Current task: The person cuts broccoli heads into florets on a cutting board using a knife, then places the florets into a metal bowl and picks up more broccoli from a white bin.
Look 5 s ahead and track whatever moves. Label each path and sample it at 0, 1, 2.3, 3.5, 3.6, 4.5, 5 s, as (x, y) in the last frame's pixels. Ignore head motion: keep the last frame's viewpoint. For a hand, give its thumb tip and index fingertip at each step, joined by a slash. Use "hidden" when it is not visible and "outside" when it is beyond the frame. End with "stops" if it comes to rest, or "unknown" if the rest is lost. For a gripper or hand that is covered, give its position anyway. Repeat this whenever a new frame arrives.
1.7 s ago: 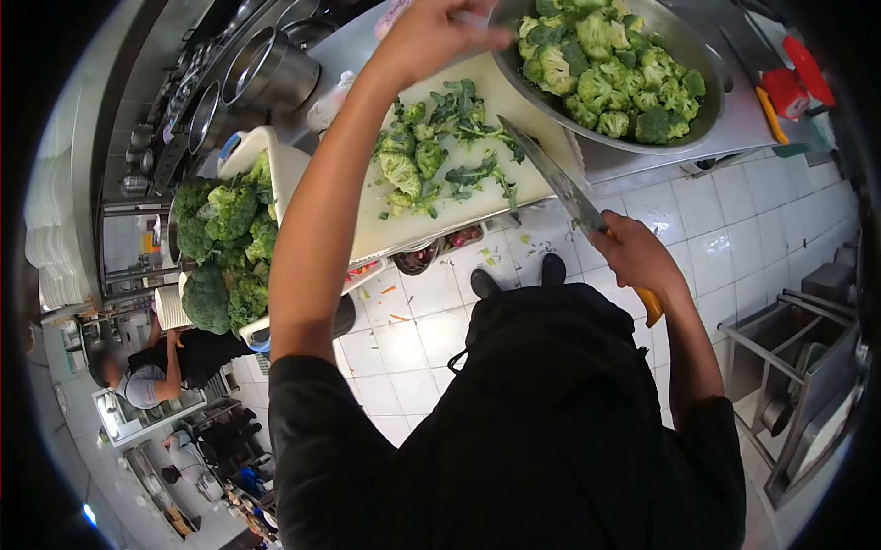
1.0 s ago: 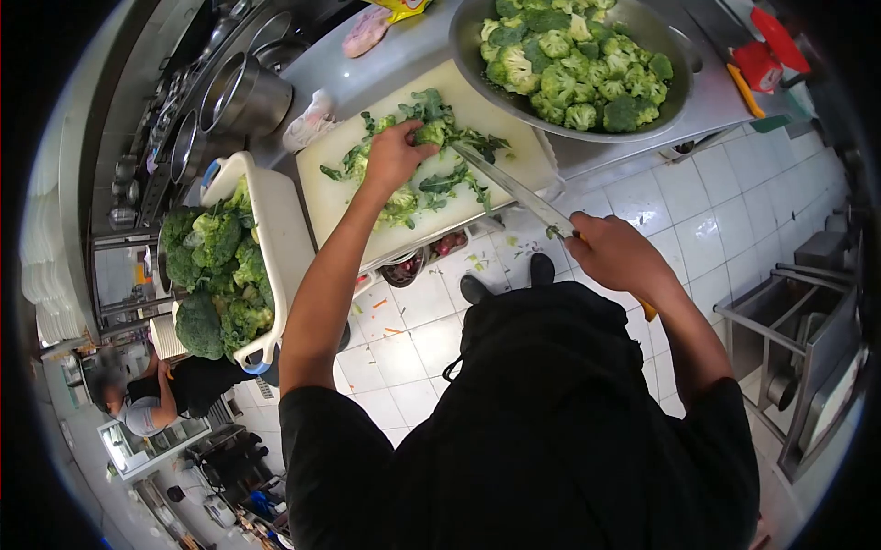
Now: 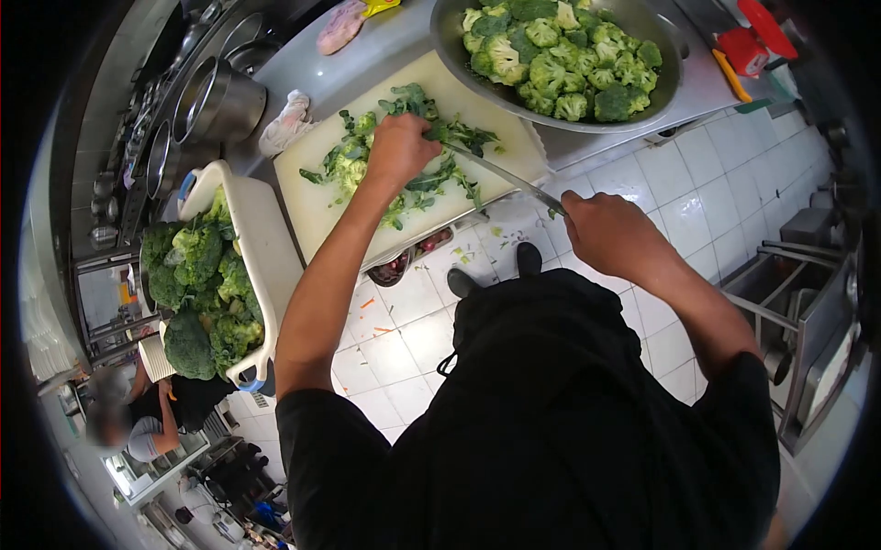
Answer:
yellow-handled chef's knife: (546, 201) (551, 191) (547, 203) (534, 180) (541, 191) (543, 193) (536, 193)
broccoli floret: (349, 152) (349, 152) (423, 135) (411, 136) (404, 102) hidden hidden
left hand: (436, 146)/(426, 130) (361, 125)/(358, 102) (417, 152)/(405, 126) (404, 146)/(400, 129) (400, 120)/(393, 105) (379, 147)/(378, 122) (415, 34)/(391, 0)
right hand: (573, 220)/(580, 215) (574, 212)/(588, 217) (570, 224)/(582, 224) (574, 210)/(567, 195) (570, 210)/(569, 199) (563, 214)/(573, 214) (557, 217)/(566, 217)

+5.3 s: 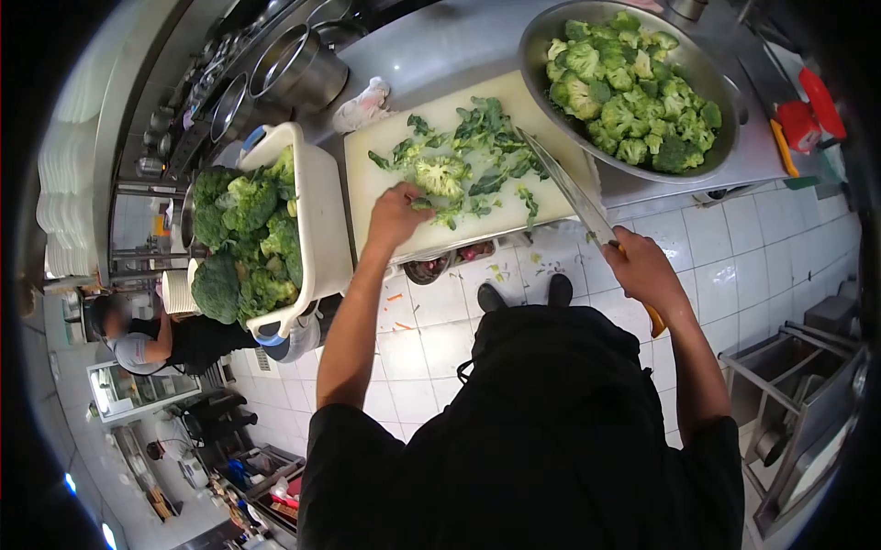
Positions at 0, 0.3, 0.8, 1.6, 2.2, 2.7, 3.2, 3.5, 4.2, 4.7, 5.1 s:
yellow-handled chef's knife: (595, 223) (578, 222) (584, 236) (547, 249) (543, 252) (542, 238) (534, 257) (529, 254) (514, 227) (537, 219) (582, 238)
broccoli crown piece: (440, 175) (440, 175) (447, 179) (434, 174) (451, 187) (431, 203) (439, 200) (440, 198) (440, 196) (411, 186) (446, 186)
left hand: (429, 214)/(414, 196) (418, 203)/(403, 193) (437, 176)/(449, 140) (430, 193)/(419, 168) (450, 203)/(448, 176) (430, 217)/(435, 197) (423, 215)/(416, 200) (423, 212)/(417, 199) (416, 209)/(418, 197) (394, 195)/(392, 181) (452, 200)/(440, 170)
right hand: (607, 249)/(615, 252) (591, 246)/(599, 248) (599, 263)/(609, 267) (570, 268)/(579, 267) (565, 270)/(570, 267) (554, 248)/(565, 255) (557, 275)/(566, 272) (549, 268)/(560, 265) (544, 240)/(538, 236) (569, 234)/(573, 231) (599, 262)/(608, 269)

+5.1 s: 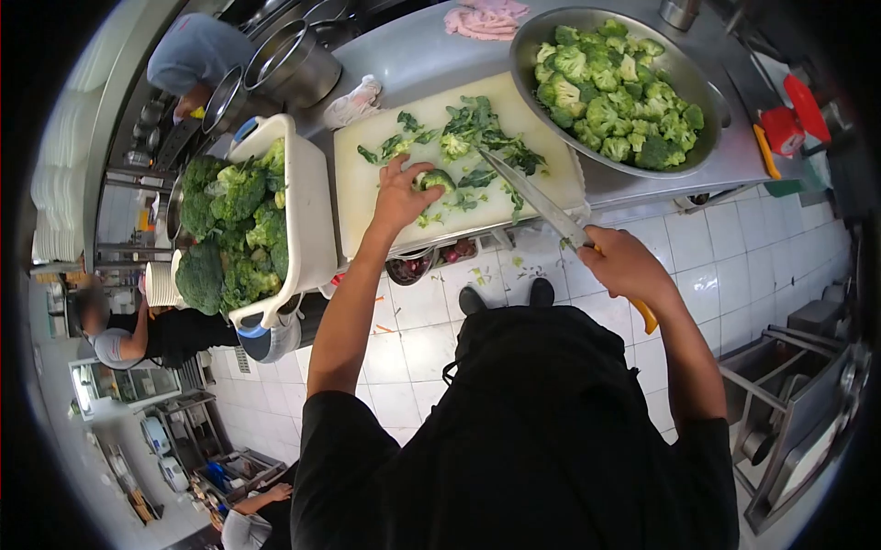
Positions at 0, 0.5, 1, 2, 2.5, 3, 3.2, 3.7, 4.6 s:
yellow-handled chef's knife: (567, 228) (575, 226) (564, 223) (583, 221) (539, 205) (481, 193) (469, 200) (446, 215) (471, 202)
broccoli crown piece: (434, 180) (425, 159) (654, 39) hidden hidden hidden hidden hidden hidden
broccoli head with pale branches: hidden hidden hidden hidden (236, 193) (236, 193) (236, 193) (234, 198) (259, 240)
dark green broccoli head: hidden hidden hidden hidden (169, 197) (173, 195) (189, 185) (205, 175) (205, 175)
left hand: (439, 194)/(429, 165) (425, 167)/(417, 154) (626, 17)/outside (466, 103)/(466, 99) (440, 110)/(430, 74) (188, 183)/(175, 173) (188, 193)/(172, 191) (233, 177)/(215, 160) (278, 146)/(266, 142)
right hand: (584, 251)/(593, 259) (588, 249)/(591, 255) (576, 243)/(577, 246) (594, 250)/(597, 257) (552, 239)/(555, 246) (490, 223)/(493, 228) (479, 232)/(482, 240) (453, 246)/(455, 254) (479, 231)/(484, 238)

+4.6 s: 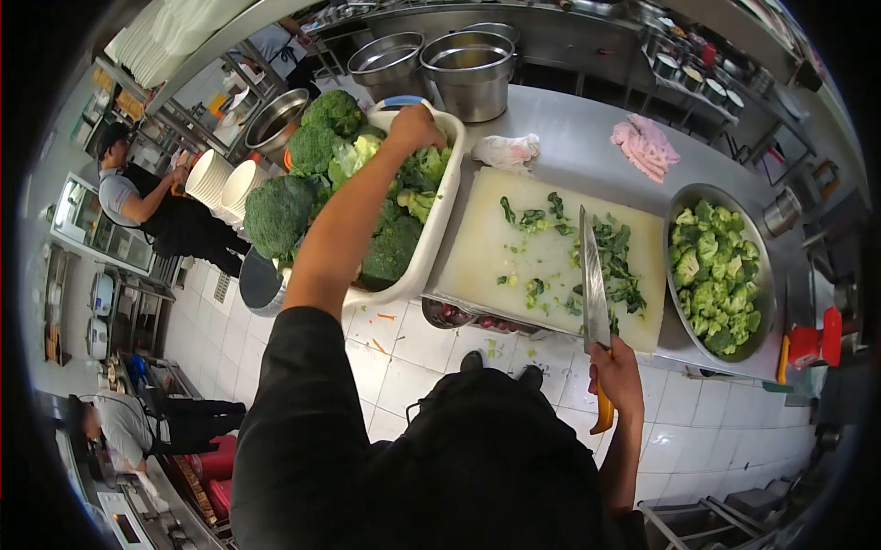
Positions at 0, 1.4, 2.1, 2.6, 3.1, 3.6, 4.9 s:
yellow-handled chef's knife: (597, 319) (592, 230) (606, 248) (584, 233) (579, 245) (579, 240) (601, 251)
light green broccoli head: (428, 161) (557, 221) (554, 231) (553, 229) (550, 241) (551, 233) (541, 227)
left hand: (439, 145)/(426, 132) (558, 242)/(543, 217) (537, 247)/(547, 221) (546, 252)/(557, 229) (528, 264)/(553, 257) (532, 261)/(554, 255) (519, 240)/(539, 220)
right hand: (592, 346)/(591, 351) (582, 258)/(587, 261) (597, 275)/(601, 276) (576, 263)/(582, 265) (574, 272)/(580, 272) (568, 272)/(574, 272) (592, 277)/(597, 276)

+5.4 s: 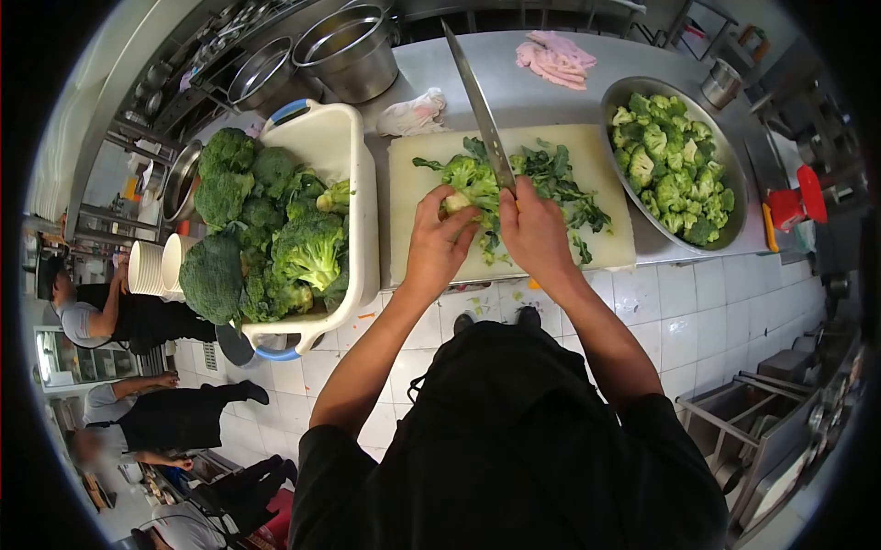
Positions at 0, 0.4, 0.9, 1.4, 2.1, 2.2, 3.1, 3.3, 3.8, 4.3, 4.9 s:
yellow-handled chef's knife: (501, 168) (508, 185) (540, 183) (519, 175) (535, 183) (544, 181) (493, 206) (497, 215) (518, 186) (484, 199) (516, 174)
light green broccoli head: (469, 186) (471, 187) (482, 194) (483, 199) (483, 195) (476, 199) (473, 216) (480, 224) (468, 206) (461, 211) (459, 204)
left hand: (472, 227)/(475, 210) (476, 225)/(475, 207) (463, 207)/(463, 188) (463, 225)/(473, 193) (474, 212)/(459, 184) (462, 210)/(448, 182) (460, 236)/(474, 213) (461, 243)/(476, 219) (451, 236)/(447, 204) (452, 233)/(448, 201) (442, 214)/(428, 204)
right hand: (502, 202)/(510, 200) (514, 210)/(520, 209) (543, 210)/(549, 211) (521, 208)/(527, 206) (536, 211)/(542, 208) (549, 207)/(554, 204) (504, 228)/(509, 223) (511, 233)/(514, 225) (527, 214)/(530, 208) (494, 228)/(498, 223) (520, 200)/(528, 198)

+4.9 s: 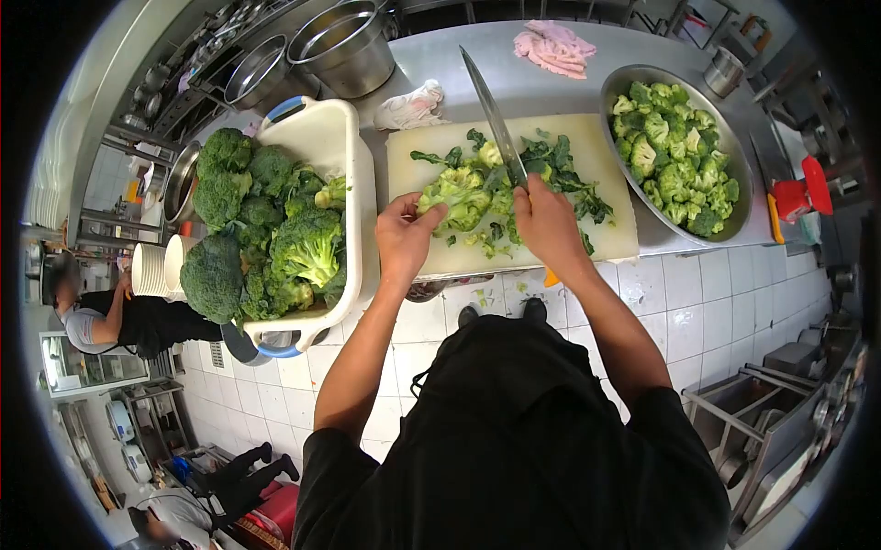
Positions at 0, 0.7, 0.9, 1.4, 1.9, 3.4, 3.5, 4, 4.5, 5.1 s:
yellow-handled chef's knife: (513, 165) (503, 184) (519, 176) (489, 207) (490, 211) (519, 181) (497, 197) (477, 200) (508, 174) (477, 206)
light green broccoli head: (457, 197) (447, 196) (451, 188) (457, 213) (453, 207) (459, 212) (460, 212) (453, 207) (452, 211) (456, 217)
left hand: (440, 208)/(425, 198) (432, 203)/(421, 197) (436, 220)/(427, 197) (444, 248)/(440, 226) (458, 228)/(429, 203) (444, 243)/(435, 218) (447, 239)/(433, 213) (448, 232)/(434, 203) (432, 244)/(427, 226) (438, 251)/(443, 229)
right hand: (518, 192)/(527, 189) (511, 213)/(515, 206) (528, 204)/(532, 203) (501, 233)/(512, 233) (502, 237)/(511, 237) (523, 213)/(530, 210) (504, 227)/(511, 223) (485, 227)/(491, 223) (513, 205)/(520, 201) (487, 228)/(493, 224)

